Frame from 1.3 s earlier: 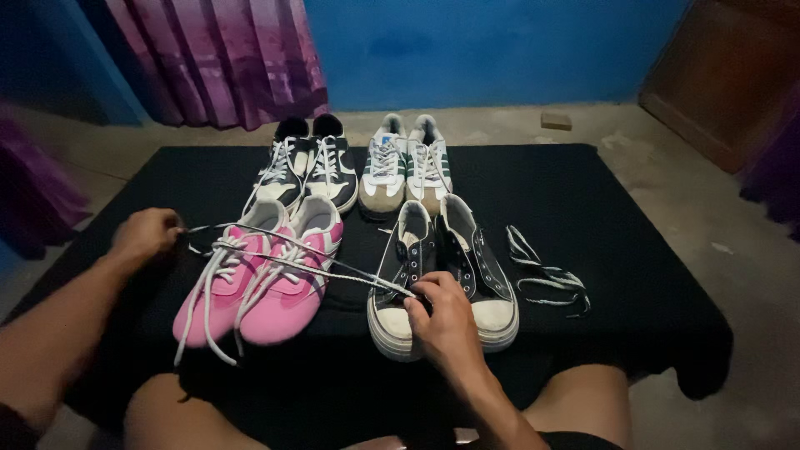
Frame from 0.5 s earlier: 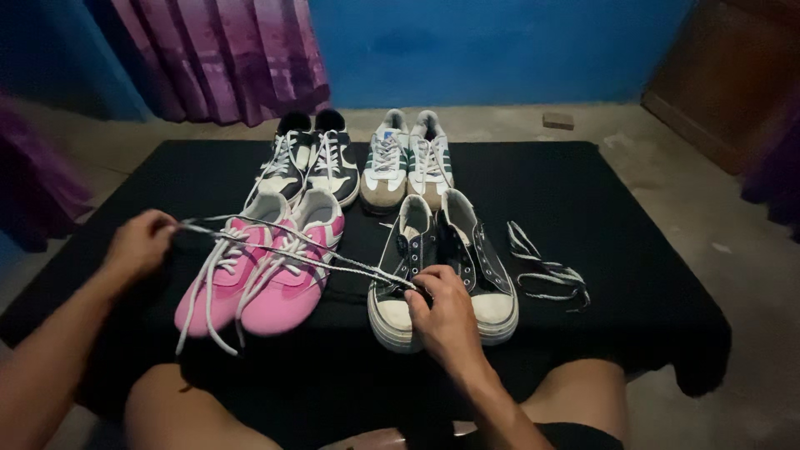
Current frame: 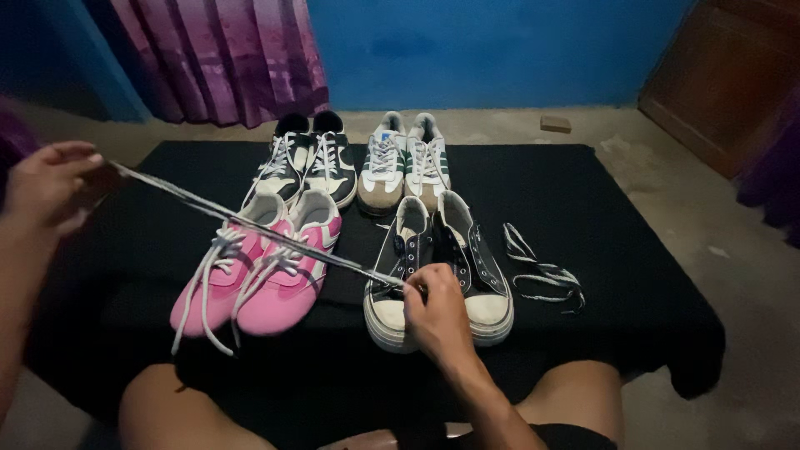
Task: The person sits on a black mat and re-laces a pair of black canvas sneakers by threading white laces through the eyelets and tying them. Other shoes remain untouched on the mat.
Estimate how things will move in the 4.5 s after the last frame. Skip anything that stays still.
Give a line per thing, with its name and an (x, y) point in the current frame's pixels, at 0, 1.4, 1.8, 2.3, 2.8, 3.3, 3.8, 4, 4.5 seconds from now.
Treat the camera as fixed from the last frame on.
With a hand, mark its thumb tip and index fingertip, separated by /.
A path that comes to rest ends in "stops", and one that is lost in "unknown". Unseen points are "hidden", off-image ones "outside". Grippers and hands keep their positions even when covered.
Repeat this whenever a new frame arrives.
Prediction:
black and white shoelace: (256, 226) (308, 264) (317, 265) (288, 272) (290, 289) (329, 279) (335, 279) (326, 281) (336, 275)
left hand: (96, 162)/(93, 149) (246, 193)/(247, 190) (376, 282)/(391, 296) (149, 192)/(178, 190) (161, 185)/(181, 198) (329, 241)/(333, 246) (341, 262)/(345, 265) (337, 261)/(341, 253) (335, 264)/(336, 269)
right hand: (408, 290)/(409, 288) (390, 308)/(390, 314) (387, 313)/(382, 313) (384, 315)/(382, 318) (383, 316)/(384, 323) (381, 302)/(379, 305) (382, 278)/(383, 278) (325, 262)/(315, 245) (214, 286)/(163, 266)

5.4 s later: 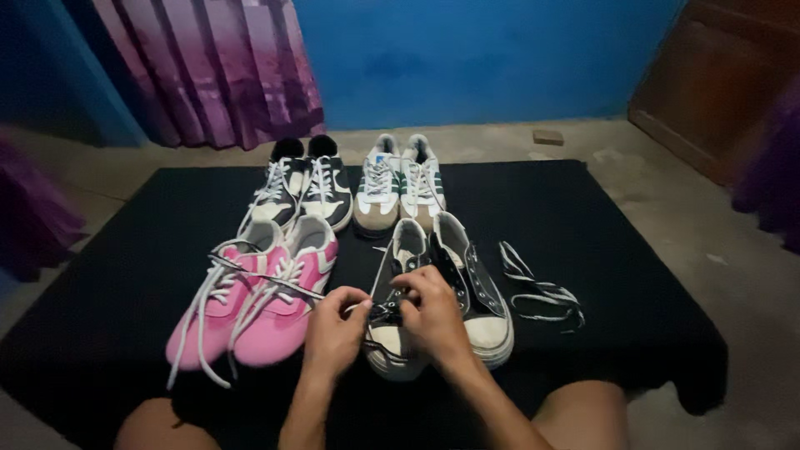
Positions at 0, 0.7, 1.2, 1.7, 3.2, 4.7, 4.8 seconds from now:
black and white shoelace: (331, 300) (337, 302) (337, 299) (343, 297) (383, 316) (411, 296) (411, 296)
left hand: (368, 304)/(366, 303) (379, 298)/(377, 295) (382, 301)/(378, 300) (388, 304)/(383, 301) (381, 295)/(377, 296) (383, 322)/(389, 293) (386, 323)/(386, 298)
right hand: (405, 304)/(396, 285) (389, 304)/(389, 292) (405, 308)/(402, 291) (401, 318)/(407, 299) (415, 286)/(417, 283) (589, 261)/(602, 237) (531, 274)/(537, 250)

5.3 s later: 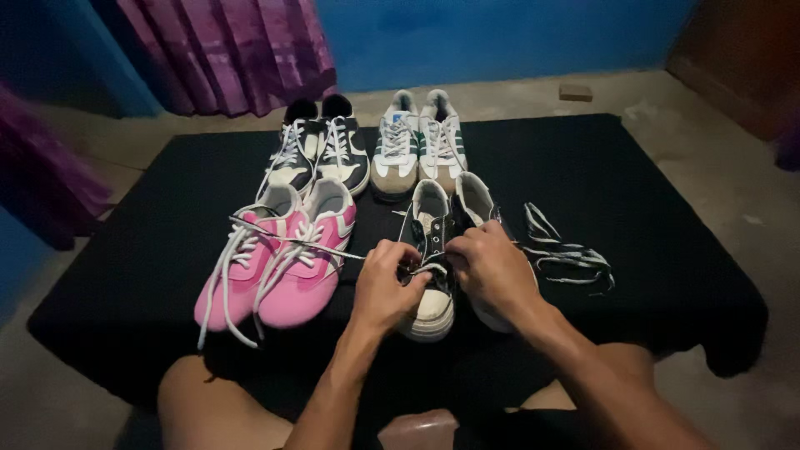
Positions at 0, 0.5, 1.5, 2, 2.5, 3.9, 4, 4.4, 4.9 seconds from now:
black and white shoelace: (428, 264) (429, 264) (443, 256) (354, 248) (375, 269) (313, 267) (326, 273) (417, 283) (422, 265)
left hand: (426, 276)/(415, 259) (413, 268)/(407, 262) (405, 276)/(411, 260) (392, 285)/(403, 256) (382, 289)/(374, 286) (161, 137)/(204, 167) (260, 184)/(282, 190) (426, 255)/(443, 266) (419, 242)/(437, 246)
right hand: (454, 266)/(449, 253) (495, 276)/(486, 263) (518, 170)/(512, 162) (377, 259)/(339, 205) (450, 278)/(440, 261) (447, 288)/(426, 272) (448, 281)/(431, 261) (454, 268)/(448, 240) (458, 258)/(452, 258)

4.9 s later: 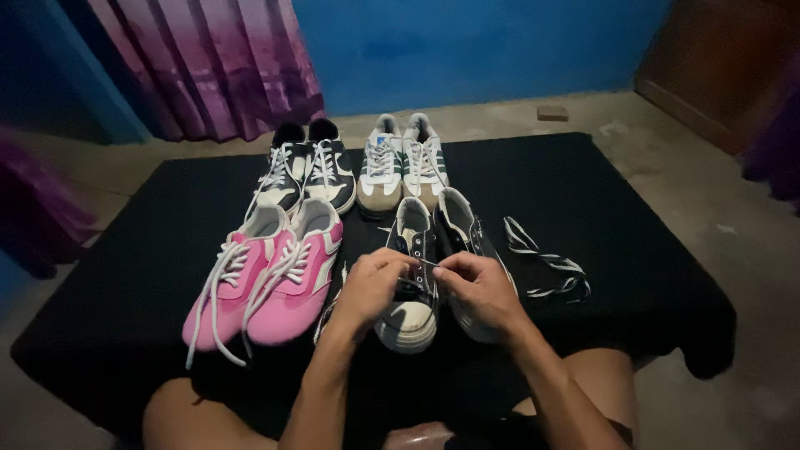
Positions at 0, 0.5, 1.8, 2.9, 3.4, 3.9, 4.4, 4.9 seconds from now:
black and white shoelace: (402, 281) (405, 281) (410, 288) (388, 280) (358, 273) (314, 274) (308, 271) (343, 287)
left hand: (399, 259)/(417, 263) (398, 259)/(403, 262) (409, 285)/(412, 274) (384, 270)/(381, 264) (283, 257)/(286, 258) (106, 270)/(114, 268) (80, 263)/(84, 259) (291, 242)/(298, 242)
right hand: (437, 273)/(431, 274) (432, 284)/(422, 280) (432, 277)/(428, 274) (431, 290)/(411, 261) (429, 288)/(416, 262) (434, 291)/(421, 267) (433, 290)/(420, 265) (418, 276)/(414, 261)

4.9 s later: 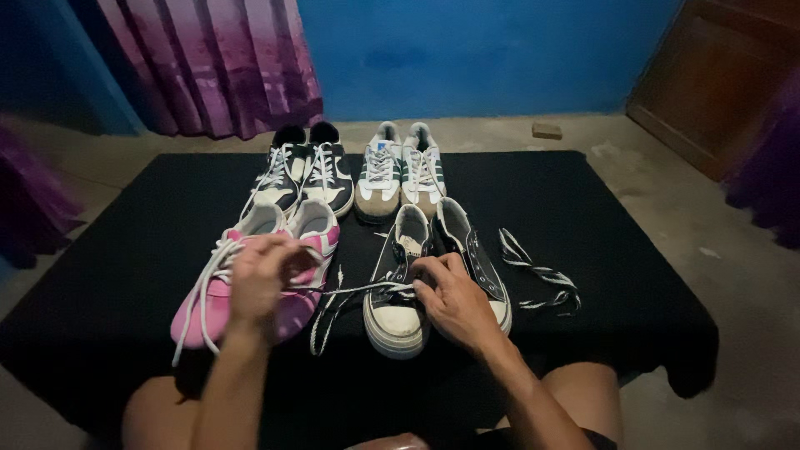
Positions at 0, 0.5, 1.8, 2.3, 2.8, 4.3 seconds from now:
black and white shoelace: (340, 292) (381, 288) (378, 282) (384, 269) (383, 268) (374, 281)
left hand: (291, 246)/(297, 246) (384, 295)/(374, 289) (416, 323)/(365, 280) (423, 323)/(364, 283) (422, 320)/(366, 280) (369, 246)/(375, 230)
right hand: (415, 283)/(412, 269) (415, 284)/(415, 269) (408, 252)/(405, 251) (400, 236)/(400, 238) (401, 225)/(398, 221) (390, 325)/(398, 298)

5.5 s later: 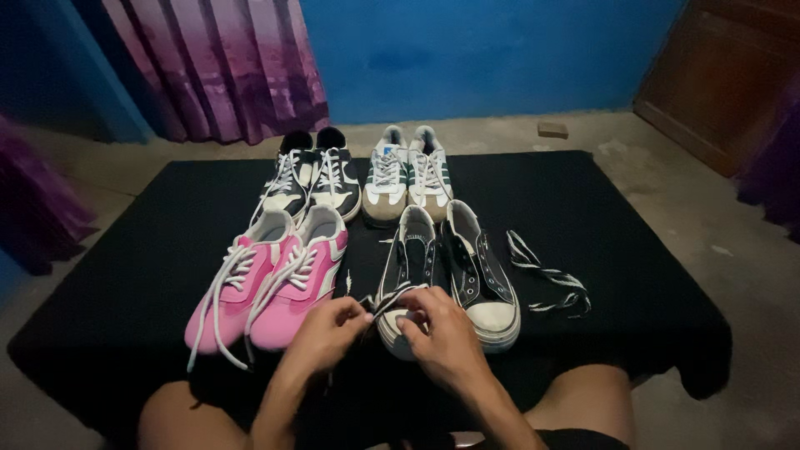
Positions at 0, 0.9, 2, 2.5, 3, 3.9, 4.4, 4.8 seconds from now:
black and white shoelace: (378, 305) (312, 289) (327, 319) (386, 297) (393, 294) stops
left hand: (372, 316)/(366, 324) (125, 297)/(141, 280) (215, 265)/(222, 255) (376, 278)/(380, 272) (387, 284)/(389, 281) (393, 265)/(395, 262) (393, 273)/(392, 273) (398, 273)/(398, 272)
right hand: (401, 320)/(400, 304) (400, 319)/(401, 298) (400, 310)/(402, 295) (412, 257)/(421, 240) (420, 278)/(425, 272) (416, 278)/(414, 272) stops

